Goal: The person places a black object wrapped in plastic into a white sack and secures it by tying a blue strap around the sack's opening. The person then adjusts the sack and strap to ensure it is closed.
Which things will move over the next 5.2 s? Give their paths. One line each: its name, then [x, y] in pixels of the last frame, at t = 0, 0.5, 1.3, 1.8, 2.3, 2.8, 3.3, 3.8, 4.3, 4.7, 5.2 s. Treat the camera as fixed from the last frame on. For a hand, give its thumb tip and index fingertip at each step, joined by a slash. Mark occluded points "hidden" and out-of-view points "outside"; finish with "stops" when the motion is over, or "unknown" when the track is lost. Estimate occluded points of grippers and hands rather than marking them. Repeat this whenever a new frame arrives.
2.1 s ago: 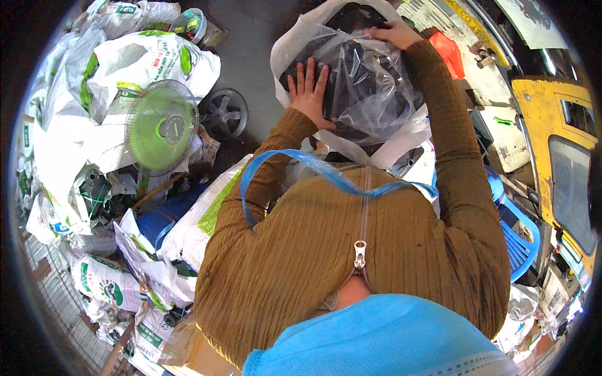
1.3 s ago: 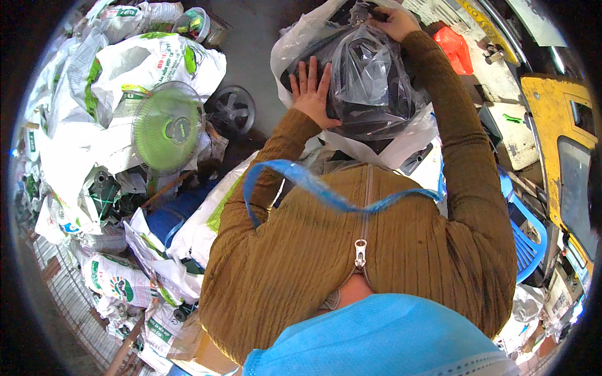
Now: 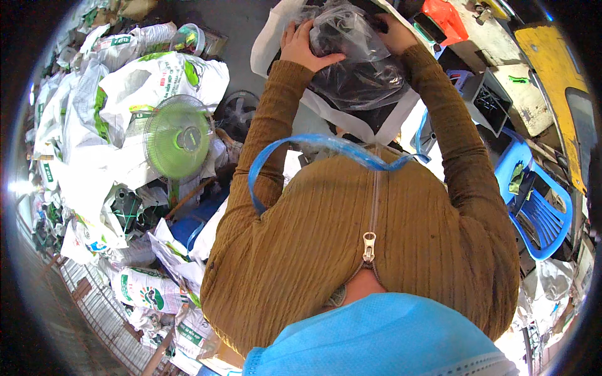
white woven sack: [348, 124] [344, 119] [346, 119] [346, 119] [345, 122] [347, 118] [351, 120] [395, 26] [383, 20] [390, 22] [384, 121]
clear plastic wrap over black parts: [353, 52] [358, 57] [358, 63] [359, 61] [357, 65] [357, 53] [359, 54] [353, 35] [351, 28] [353, 38] [360, 52]
blue plastic strap: [343, 149] [343, 149] [343, 149] [343, 149] [343, 149] [350, 198] [374, 171] [374, 171] [357, 140] [381, 173] [382, 54]
small black-handled knife: [378, 24] [386, 22] [382, 111] [400, 107] [467, 147] [422, 206] [493, 19] [343, 106] [282, 112] [272, 172] hidden
left hand: [340, 59]/[309, 21] [340, 57]/[308, 20] [334, 59]/[306, 24] [334, 63]/[305, 24] [327, 67]/[297, 25] [333, 60]/[306, 20] [334, 60]/[311, 20] [335, 57]/[314, 19] [332, 58]/[312, 20] stops
right hand: [370, 33]/[374, 15] [391, 25]/[391, 10] [393, 116]/[386, 109] [411, 115]/[401, 97] [449, 160]/[435, 130] [420, 244]/[389, 212] [482, 1]/outside [330, 162]/[315, 162] [289, 169]/[255, 146] [284, 219]/[292, 212] unknown

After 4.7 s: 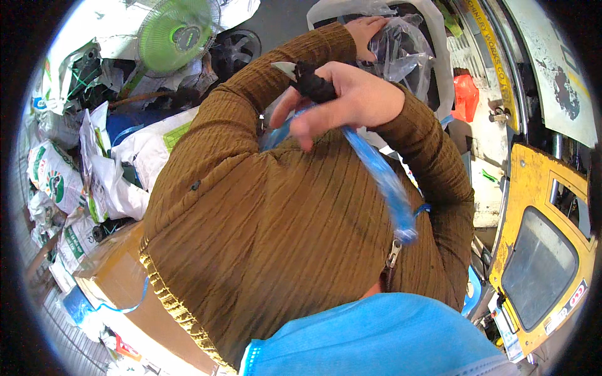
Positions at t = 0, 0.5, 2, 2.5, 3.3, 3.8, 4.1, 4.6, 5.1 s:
white woven sack: [437, 66] [374, 128] [343, 101] [337, 94] [321, 69] [332, 63] [331, 76] [328, 58] [323, 80]
clear plastic wrap over black parts: [400, 55] [396, 67] [381, 63] stops
blue plastic strap: [367, 158] [414, 80] [437, 121] [438, 115] [442, 134] [444, 135] [476, 160] [403, 61] [480, 132]
small black-handled knife: [309, 81] hidden [402, 6] [410, 7] outside [464, 30] [448, 22] [423, 13] [402, 6]
left hand: [372, 56]/[389, 19] [369, 55]/[386, 20] [386, 14]/[389, 16] [400, 7]/[394, 11] outside [409, 7]/outside [452, 51]/[453, 41] outside outside
right hand: [291, 129]/[288, 134] [548, 101]/[561, 97] [405, 8]/[404, 1] [404, 11]/[409, 9] outside [452, 28]/[455, 35] [473, 20]/[479, 27] [441, 9]/[439, 9] [402, 10]/[407, 9]

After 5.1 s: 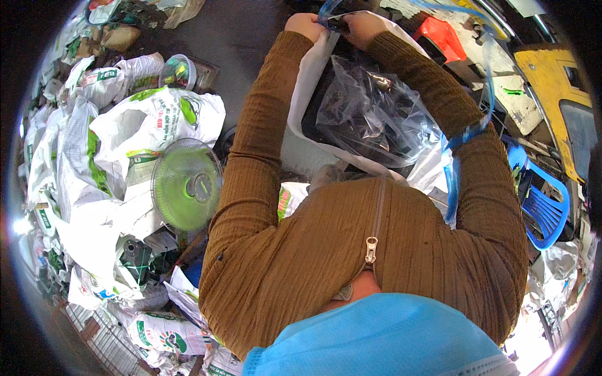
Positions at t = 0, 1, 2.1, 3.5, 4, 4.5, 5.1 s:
white woven sack: [343, 155] [344, 154] [342, 157] [357, 160] [400, 156] [450, 154] [481, 154]
blue plastic strap: [489, 85] [445, 83] [437, 79] [363, 38] [378, 39] [413, 44] [474, 140]
small black-handled knife: [339, 26] [352, 18] [336, 26] [405, 40] [469, 118] [494, 166] [476, 205]
left hand: [326, 28]/[324, 24] [335, 29]/[322, 14] [337, 35]/[323, 33] outside unknown
right hand: [342, 31]/[343, 24] [346, 29]/[342, 19] [343, 29]/[342, 20] [406, 50]/[403, 34] [493, 112]/[487, 102] [493, 172]/[492, 164] [472, 204]/[471, 207]

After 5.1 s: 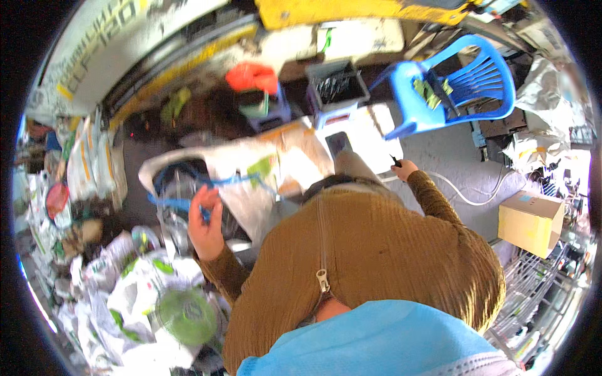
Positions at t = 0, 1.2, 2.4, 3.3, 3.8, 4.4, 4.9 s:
white woven sack: [240, 179] [248, 159] [252, 156] [249, 153] [248, 155] [253, 154] [263, 153]
blue plastic strap: [212, 186] [163, 192] [165, 193] [171, 187] [169, 188] hidden hidden
small black-handled knife: [396, 162] outside hidden hidden hidden hidden [425, 62]
yellow sliding machine door with window: [357, 9] outside outside stops
black molded plastic part: hidden hidden hidden hidden hidden [461, 56] [428, 88]
left hand: [218, 204]/[205, 187] [190, 172]/[185, 179] [190, 187]/[181, 193] [194, 184]/[186, 189] [191, 184]/[183, 188] [160, 160]/[153, 165] [173, 154]/[164, 159]
right hand: [390, 166]/[395, 168] outside outside outside outside [465, 44]/[463, 46] [421, 66]/[421, 64]

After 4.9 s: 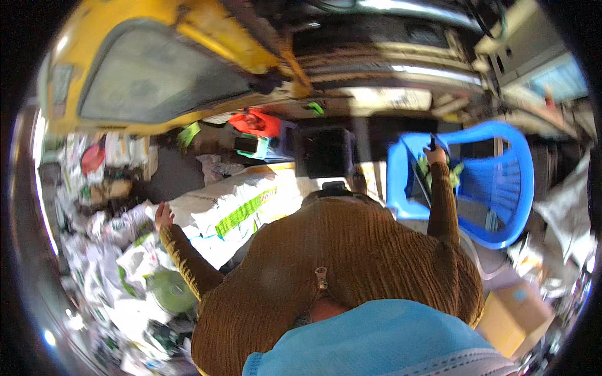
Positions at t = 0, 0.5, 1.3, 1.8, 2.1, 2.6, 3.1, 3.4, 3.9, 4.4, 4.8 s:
white woven sack: [235, 209] [230, 213] [230, 210] [226, 211] [219, 221] [202, 265] [194, 280] [187, 278] [191, 261] [201, 257] [208, 254]
blue plastic strap: hidden [163, 222] [162, 223] [163, 221] [162, 226] [195, 252] [191, 269] [180, 265] [170, 242] [148, 225] [162, 212]
small black-handled knife: [433, 143] [235, 70] [515, 76] [545, 90] [503, 109] [394, 158] [302, 197] [323, 208] [162, 217] hidden hidden
yellow sliding machine door with window: [155, 75] [152, 80] [316, 12] [392, 15] [373, 12] [204, 120] stops
left hand: [165, 204]/[162, 202] [178, 211]/[174, 211] [179, 215]/[176, 214] [181, 216]/[178, 214] [182, 223]/[179, 222] [142, 270]/[138, 265] [160, 289]/[153, 282] [151, 282]/[144, 276] [98, 253]/[95, 243] [100, 241]/[94, 234] [145, 213]/[134, 215]
right hand: [424, 148]/[427, 144] [211, 76]/[221, 85] [506, 60]/[503, 62] [541, 77]/[538, 79] [539, 74]/[539, 71] [341, 137]/[347, 141] [300, 207]/[307, 202] [324, 214]/[326, 212] [167, 225]/[168, 219] [135, 194]/[136, 191] [133, 163]/[134, 158]

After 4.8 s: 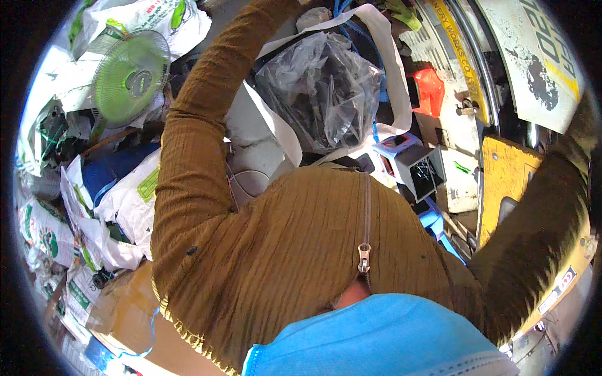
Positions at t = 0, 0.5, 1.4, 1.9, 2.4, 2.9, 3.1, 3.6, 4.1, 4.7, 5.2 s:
white woven sack: [329, 146] [335, 140] [291, 136] [289, 130] [284, 133] [277, 129] [275, 127] [273, 119] [277, 116] [285, 120] [295, 123]
clear plastic wrap over black parts: [320, 92] [320, 92] [320, 92] [320, 92] [306, 86] [303, 86] [304, 84] [305, 82] [310, 94] [320, 102] [317, 103]
blue plastic strap: [346, 23] [347, 26] [345, 35] [339, 24] [344, 35] [339, 26] [332, 21] [320, 11] hidden hidden hidden
small black-handled knife: hidden hidden [383, 53] [370, 25] [318, 67] [305, 43] [307, 38] [307, 36] [314, 46] hidden hidden
left hand: outside [352, 8]/[348, 7] outside/[338, 3] outside/[337, 7] outside/[335, 2] outside/[329, 2] outside/[328, 2] outside/[321, 3] [344, 4]/[332, 19] [349, 15]/[338, 23] [357, 23]/[342, 43]
right hand: [458, 2]/[459, 0] [476, 29]/[475, 25] [373, 59]/[376, 57] [359, 24]/[365, 24] [319, 76]/[310, 46] [301, 55]/[295, 30] [305, 52]/[299, 27] [303, 48]/[298, 25] [303, 54]/[307, 31] [305, 49]/[299, 38] [306, 59]/[310, 46]

